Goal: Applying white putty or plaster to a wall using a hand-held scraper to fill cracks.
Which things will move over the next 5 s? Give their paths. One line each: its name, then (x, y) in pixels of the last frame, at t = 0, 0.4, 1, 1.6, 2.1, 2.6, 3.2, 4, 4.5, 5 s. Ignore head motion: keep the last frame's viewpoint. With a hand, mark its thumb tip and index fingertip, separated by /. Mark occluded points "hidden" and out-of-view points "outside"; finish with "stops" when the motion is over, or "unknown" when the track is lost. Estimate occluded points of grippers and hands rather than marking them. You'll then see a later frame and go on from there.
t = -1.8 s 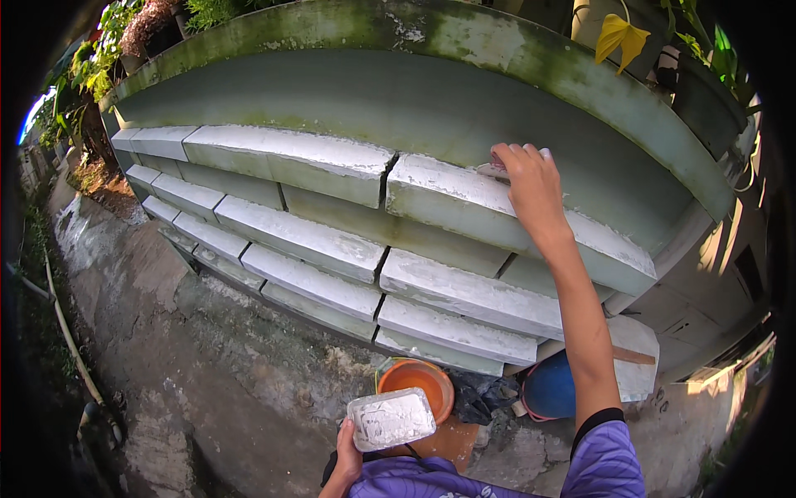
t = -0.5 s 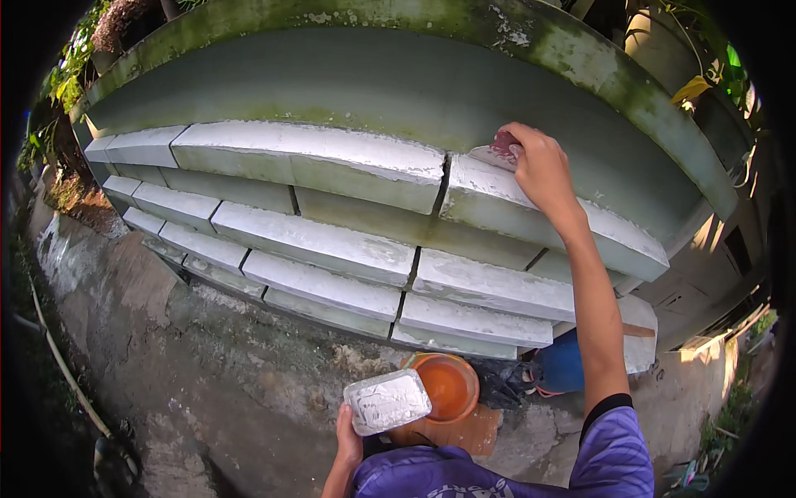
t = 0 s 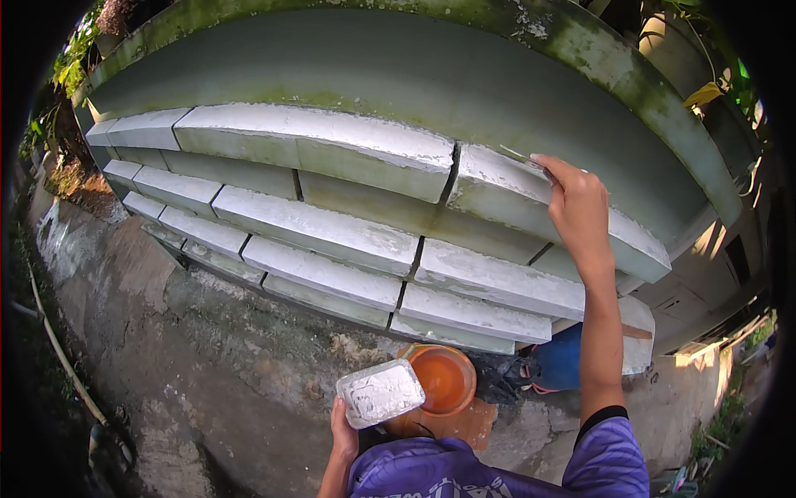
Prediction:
clear plastic tub of white putty: (381, 393) (381, 390) (370, 387) (374, 381) (376, 381) (377, 385) (377, 390) (385, 396) (450, 387) (491, 402)
red plastic scraper: (532, 163) (526, 193) (553, 179) (551, 170) (552, 201) (541, 203) (510, 187) (587, 218) (531, 377) (536, 395)
left hand: (338, 400)/(349, 389) (335, 394)/(353, 382) (325, 391)/(343, 380) (328, 383)/(347, 374) (331, 382)/(349, 374) (333, 387)/(346, 378) (335, 385)/(353, 379) (349, 385)/(364, 380) (407, 379)/(417, 372) (468, 390)/(472, 380)
right hand: (554, 182)/(533, 163) (551, 210)/(530, 188) (576, 200)/(558, 180) (569, 177)/(555, 163) (569, 228)/(556, 203) (547, 237)/(534, 209) (495, 217)/(492, 189) (572, 247)/(577, 228) (550, 383)/(555, 364) (540, 400)/(538, 378)

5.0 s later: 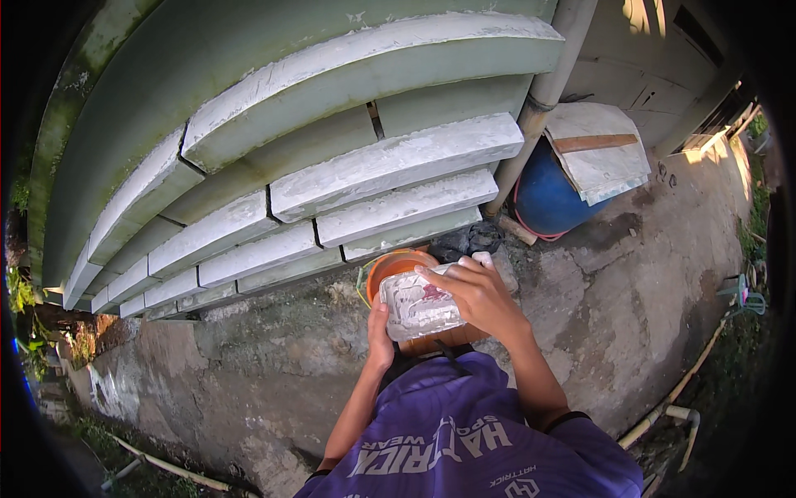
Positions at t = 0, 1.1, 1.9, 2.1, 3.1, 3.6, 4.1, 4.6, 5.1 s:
clear plastic tub of white putty: (422, 303) (432, 297) (395, 306) (394, 308) (398, 311) (395, 312) (400, 319) (399, 306) (390, 305)
red plastic scraper: (438, 288) (435, 285) (395, 293) (401, 290) (393, 310) (392, 309) (391, 311) (409, 274) (463, 223)
left hand: (380, 303)/(392, 286) (388, 290)/(401, 277) (352, 304)/(365, 290) (348, 306)/(361, 291) (351, 307)/(368, 291) (351, 308)/(365, 291) (359, 314)/(368, 296) (350, 310)/(362, 294) (342, 312)/(359, 299)
right hand: (453, 289)/(423, 268) (445, 273)/(418, 253) (404, 283)/(382, 262) (405, 276)/(388, 253) (404, 300)/(377, 285) (401, 296)/(374, 279) (394, 297)/(368, 278) (423, 253)/(414, 243) (476, 234)/(471, 212)

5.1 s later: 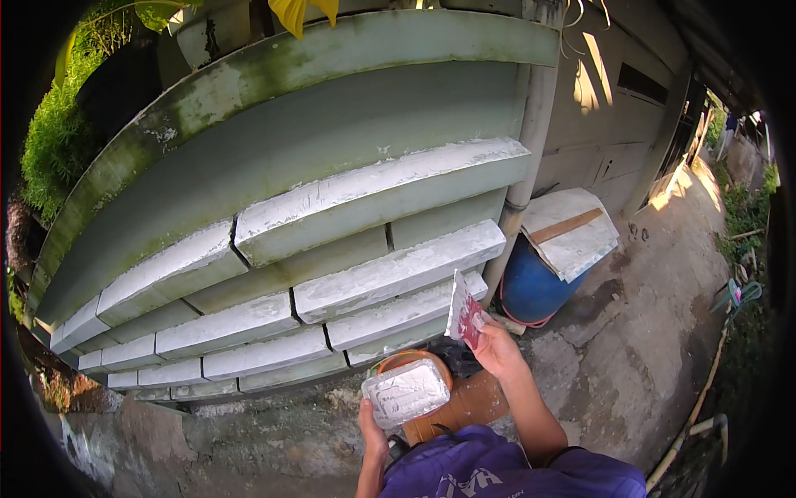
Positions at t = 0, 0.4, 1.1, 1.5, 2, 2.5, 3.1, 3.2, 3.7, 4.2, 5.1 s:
red plastic scraper: (465, 314) (556, 159) (498, 155) (490, 141) (511, 155) (521, 155) (540, 152) (533, 139) (500, 142) (493, 147) (490, 149)
right hand: (477, 320)/(470, 304) (568, 184)/(575, 166) (513, 172)/(497, 161) (511, 150)/(495, 141) (536, 161)/(518, 154) (542, 168)/(524, 157) (559, 166)/(544, 154) (554, 157)/(539, 145) (524, 157)/(506, 146) (513, 161)/(495, 150) (512, 163)/(492, 150)

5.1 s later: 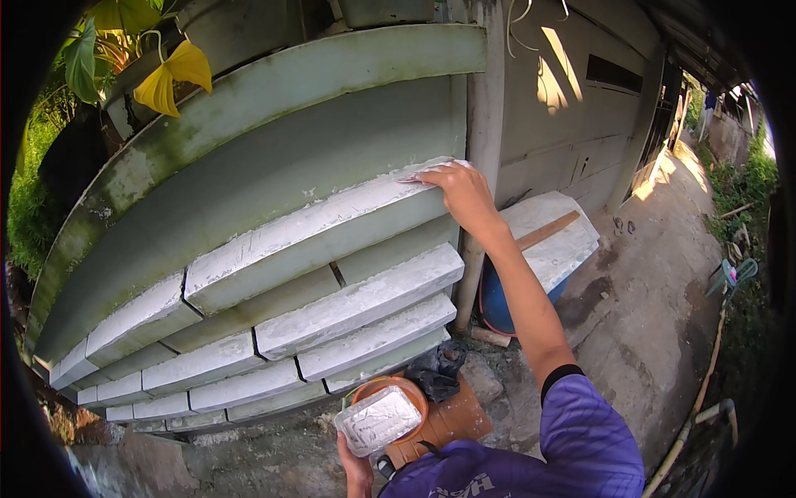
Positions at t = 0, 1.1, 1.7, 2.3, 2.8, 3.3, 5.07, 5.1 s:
clear plastic tub of white putty: (377, 421) (372, 426) (376, 427) (374, 427) (376, 427) (375, 427) (386, 435) (386, 435)
red plastic scraper: (425, 174) (445, 190) (429, 195) (466, 182) (442, 183) (443, 174) (423, 196) (416, 186)
left hand: (335, 435)/(350, 421) (332, 440)/(346, 427) (337, 444)/(350, 429) (335, 444)/(348, 429) (336, 444)/(349, 429) (336, 443)/(348, 429) (348, 454)/(363, 439) (348, 454)/(363, 439)
right hand: (452, 187)/(428, 175) (462, 208)/(439, 198) (450, 217)/(425, 203) (481, 206)/(460, 191) (463, 206)/(441, 190) (471, 189)/(452, 176) (421, 222)/(411, 207) (417, 215)/(406, 200)

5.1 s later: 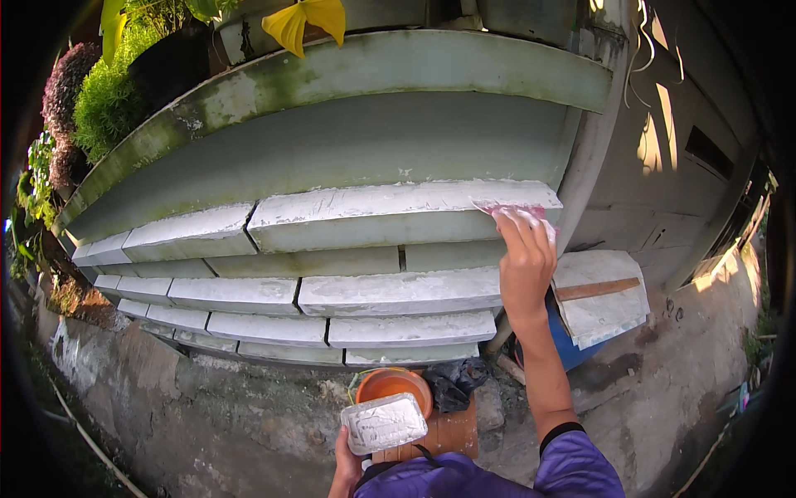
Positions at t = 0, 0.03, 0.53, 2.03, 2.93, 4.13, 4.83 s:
clear plastic tub of white putty: (384, 423) (384, 423) (379, 419) (406, 405) (411, 401) (410, 414) (413, 418)
red plastic scraper: (512, 212) (509, 200) (478, 211) (421, 410) (421, 415) (405, 414) (413, 413)
left hand: (341, 427)/(361, 418) (341, 427)/(361, 418) (335, 426)/(355, 418) (368, 397)/(381, 384) (367, 395)/(383, 385) (369, 403)/(384, 394) (378, 405)/(391, 397)
right hand: (502, 236)/(498, 218) (501, 228)/(495, 210) (476, 237)/(466, 218) (445, 406)/(420, 386) (441, 414)/(418, 397) (419, 410)/(397, 391) (425, 402)/(405, 384)

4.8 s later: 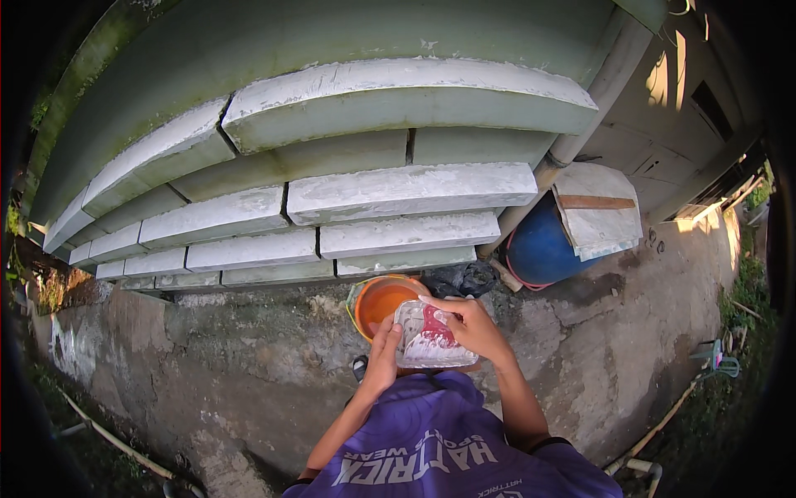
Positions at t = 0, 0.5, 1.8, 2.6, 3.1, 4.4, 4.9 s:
clear plastic tub of white putty: (434, 335) (434, 333) (431, 335) (411, 325) (399, 324) hidden (398, 321)
red plastic scraper: (435, 330) (438, 329) (444, 323) (537, 239) (592, 226) (555, 109) (573, 113)
left hand: (395, 324)/(406, 312) (393, 321)/(406, 312) (389, 323)/(399, 315) (366, 322)/(379, 315) (354, 322)/(361, 313) unknown
right hand: (446, 316)/(424, 297) (447, 313)/(427, 295) (454, 300)/(446, 283) (541, 265)/(543, 242) (582, 245)/(595, 234) (582, 138)/(555, 110) (603, 140)/(579, 113)

